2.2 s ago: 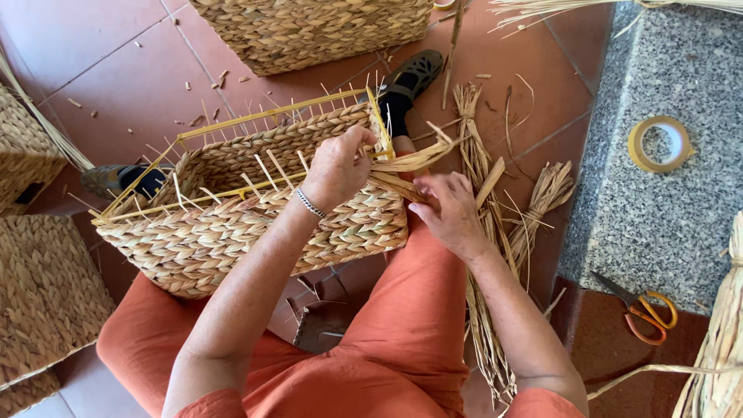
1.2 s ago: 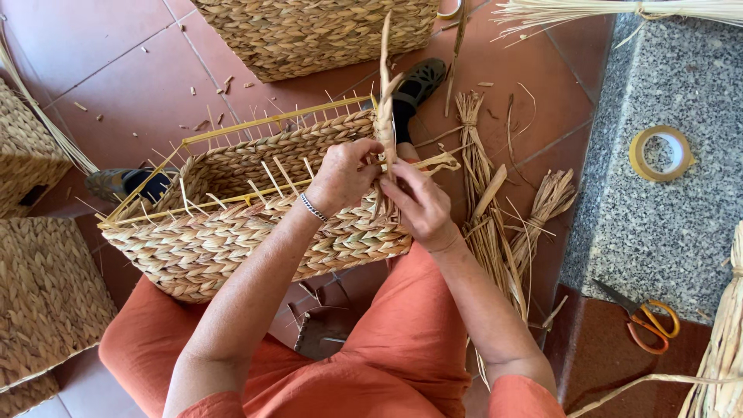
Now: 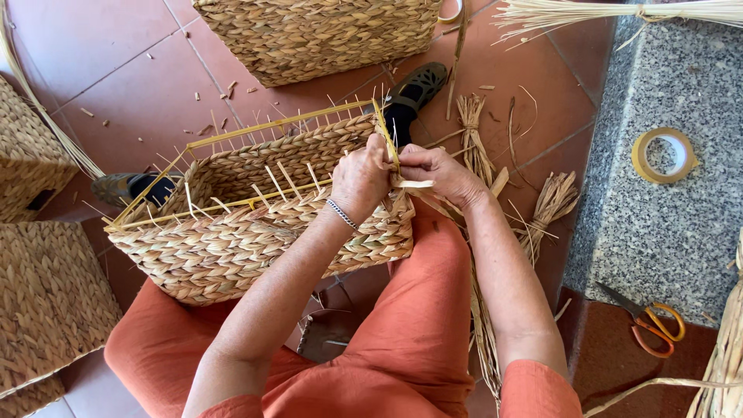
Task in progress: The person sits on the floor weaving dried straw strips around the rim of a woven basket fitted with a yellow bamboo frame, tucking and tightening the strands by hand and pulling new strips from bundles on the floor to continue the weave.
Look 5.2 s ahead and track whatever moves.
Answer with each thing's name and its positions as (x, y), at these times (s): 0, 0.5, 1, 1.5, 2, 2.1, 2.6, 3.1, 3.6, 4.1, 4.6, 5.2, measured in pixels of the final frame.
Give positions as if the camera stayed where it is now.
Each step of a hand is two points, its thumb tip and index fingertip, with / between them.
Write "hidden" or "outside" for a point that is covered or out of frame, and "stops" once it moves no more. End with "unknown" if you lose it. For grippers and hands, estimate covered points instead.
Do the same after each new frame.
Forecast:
woven basket with yellow frame: (264, 214) (263, 213) (263, 212) (262, 214) (264, 214) (263, 214) (263, 213) (273, 218) (283, 260) (254, 281) (252, 285) (284, 261)
bunch of straw weaving strands: (404, 183) (411, 173) (422, 172) (429, 168) (419, 175) (418, 168) (401, 162) (309, 180) (208, 289) (189, 286) (193, 288) (243, 261)
left hand: (387, 163)/(377, 154) (379, 172)/(394, 158) (381, 183)/(389, 160) (386, 178)/(384, 176) (388, 170)/(394, 172) (388, 168)/(395, 169) (403, 165)/(392, 171) (240, 175)/(248, 186) (174, 273)/(178, 273) (188, 291)/(174, 261) (187, 286)/(164, 268) (216, 237)/(205, 231)
right hand: (396, 175)/(383, 166) (435, 143)/(427, 147) (488, 118)/(475, 124) (504, 139)/(476, 146) (430, 187)/(429, 171) (431, 165)/(431, 158) (405, 158)/(409, 156) (332, 176)/(325, 175) (231, 296)/(233, 290) (203, 272)/(202, 261) (204, 258)/(204, 244) (291, 270)/(285, 258)

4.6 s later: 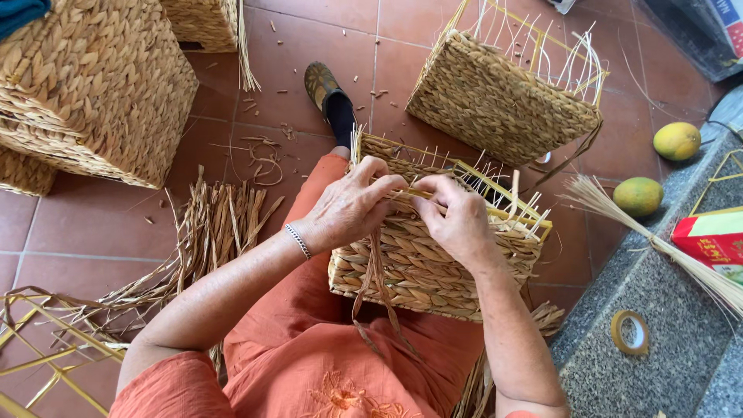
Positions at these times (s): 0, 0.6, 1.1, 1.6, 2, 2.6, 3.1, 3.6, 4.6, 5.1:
bunch of straw weaving strands: (389, 209) (402, 217) (389, 226) (415, 214) (422, 241) (421, 242) (427, 239) (450, 243) (415, 208) (414, 228)
left hand: (386, 205)/(397, 186) (394, 190)/(392, 182) (396, 192)/(405, 168) (385, 211)/(417, 198) (412, 216)/(420, 190) (407, 203)/(409, 197) (410, 203)/(413, 200) (415, 206)/(411, 204) (403, 135)/(410, 128) (403, 226)/(425, 229)
right hand: (414, 198)/(417, 190) (435, 245)/(436, 234) (367, 255)/(390, 226) (431, 219)/(431, 210) (435, 209)/(438, 194) (427, 222)/(440, 229) (436, 272)/(444, 255) (491, 268)/(497, 261) (411, 241)/(415, 225) (405, 243)/(416, 222)

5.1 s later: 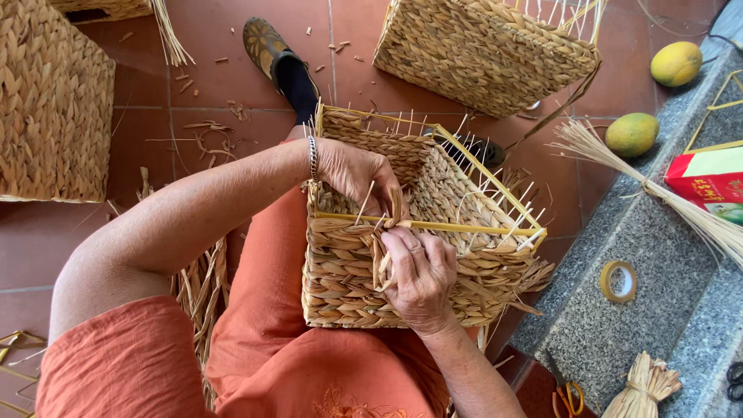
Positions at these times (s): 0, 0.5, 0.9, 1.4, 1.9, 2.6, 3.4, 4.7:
bunch of straw weaving strands: (389, 230) (385, 245) (385, 229) (393, 197) (416, 202) (425, 233) (428, 240) (333, 217)
left hand: (377, 225)/(402, 223) (386, 229)/(397, 227) (372, 178)/(366, 181) (424, 141)/(400, 156) (408, 228)/(399, 224) (437, 219)/(430, 224) (369, 220)/(382, 184) (374, 205)/(382, 214)
right hand: (379, 254)/(389, 232) (376, 260)/(386, 246) (388, 253)/(392, 247) (374, 249)/(375, 233) (376, 253)/(378, 240) (433, 247)/(443, 227) (426, 256)/(438, 243) (411, 262)/(423, 242)

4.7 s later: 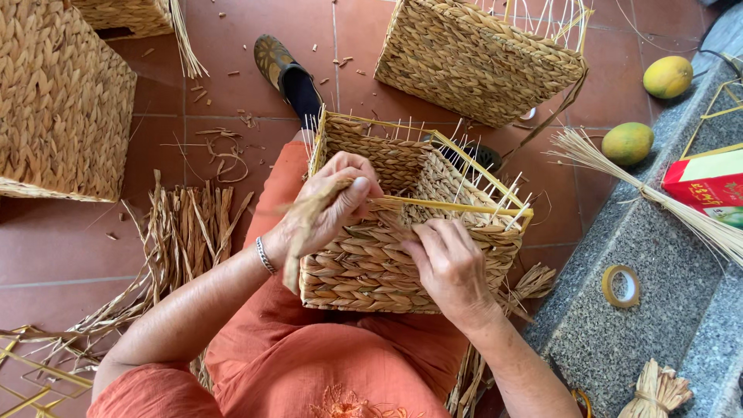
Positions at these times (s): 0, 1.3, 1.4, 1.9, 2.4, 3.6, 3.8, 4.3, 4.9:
bunch of straw weaving strands: (331, 200) (337, 210) (340, 210) (343, 227) (341, 215) (340, 228) (342, 231) (332, 224) (333, 229)
left hand: (368, 184)/(376, 196) (405, 186)/(409, 187) (420, 202)/(426, 206) (399, 189)/(401, 173) (371, 122)/(398, 82) (337, 213)/(326, 206) (335, 219)/(325, 215) (334, 225)/(322, 205) (330, 224)/(326, 212)
right hand: (405, 247)/(416, 228) (410, 200)/(444, 189) (411, 202)/(445, 184) (408, 234)/(417, 214) (402, 236)/(401, 207) (394, 244)/(393, 211) (391, 243)/(391, 209) (388, 244)/(388, 208) (387, 249)/(390, 212)

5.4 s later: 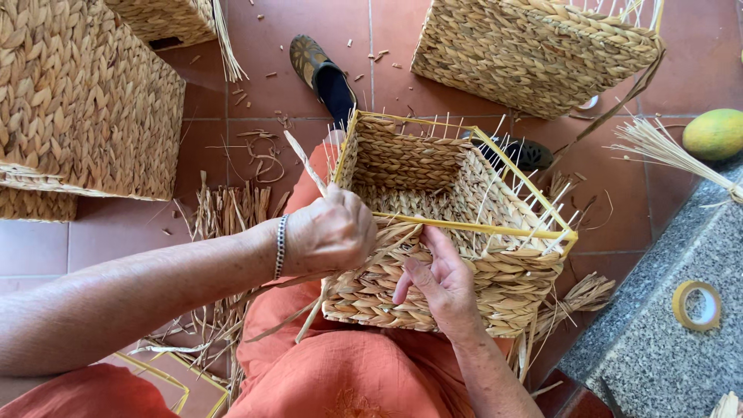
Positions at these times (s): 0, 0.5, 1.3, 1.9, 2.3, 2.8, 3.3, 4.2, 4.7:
woven basket with yellow frame: (441, 230) (443, 230) (441, 232) (437, 228) (431, 233) (434, 230) (432, 231) (429, 231) (426, 229)
bunch of straw weaving strands: (377, 242) (390, 255) (373, 224) (431, 218) (388, 209) (366, 214) (367, 232) (351, 225) (372, 200)
left hand: (351, 241)/(351, 221) (398, 227)/(395, 216) (359, 200)/(348, 199) (340, 285)/(352, 268) (391, 231)/(381, 222) (379, 267)/(399, 234) (327, 233)/(334, 217) (334, 271)/(341, 245) (367, 213)/(377, 194)
right hand: (410, 262)/(420, 220) (405, 262)/(411, 223) (398, 244)/(415, 224) (425, 216)/(426, 208) (422, 223)/(415, 206) (402, 216)/(401, 204) (392, 212)/(401, 212) (388, 230)/(381, 212) (395, 217)/(394, 206)

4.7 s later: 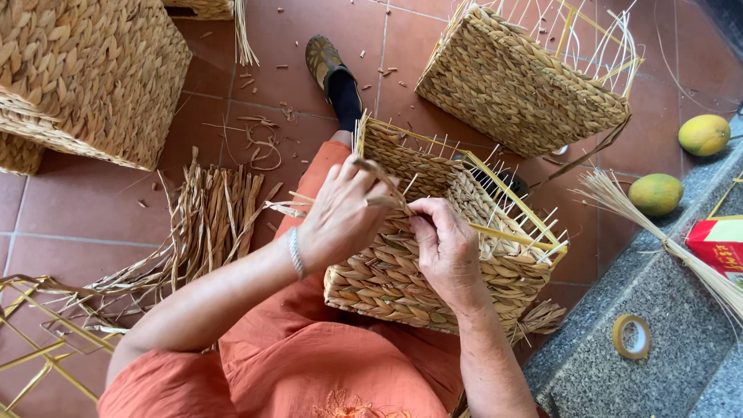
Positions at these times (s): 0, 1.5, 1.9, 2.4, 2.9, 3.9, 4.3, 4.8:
woven basket with yellow frame: (439, 232) (405, 217) (404, 212) (394, 216) (423, 223) (437, 230) (430, 222) (428, 225)
bunch of straw weaving strands: (392, 200) (391, 217) (398, 220) (367, 212) (376, 215) (375, 220) (366, 219) (362, 211)
long pale straw strip: hidden hidden (219, 216) (181, 178) (204, 182) (286, 215) (287, 206) (258, 217)
left hand: (385, 212)/(398, 195) (229, 207)/(228, 204) (243, 215)/(236, 198) (180, 165)/(180, 145) (325, 211)/(343, 176) (365, 251)/(360, 226) (344, 262)/(353, 221) (330, 217)/(333, 196)
right hand: (412, 218)/(414, 208) (425, 195)/(430, 196) (431, 196)/(438, 197) (409, 192)/(416, 186) (409, 221)/(416, 218) (406, 202)/(420, 187) (401, 214)/(392, 202) (386, 223)/(378, 203)

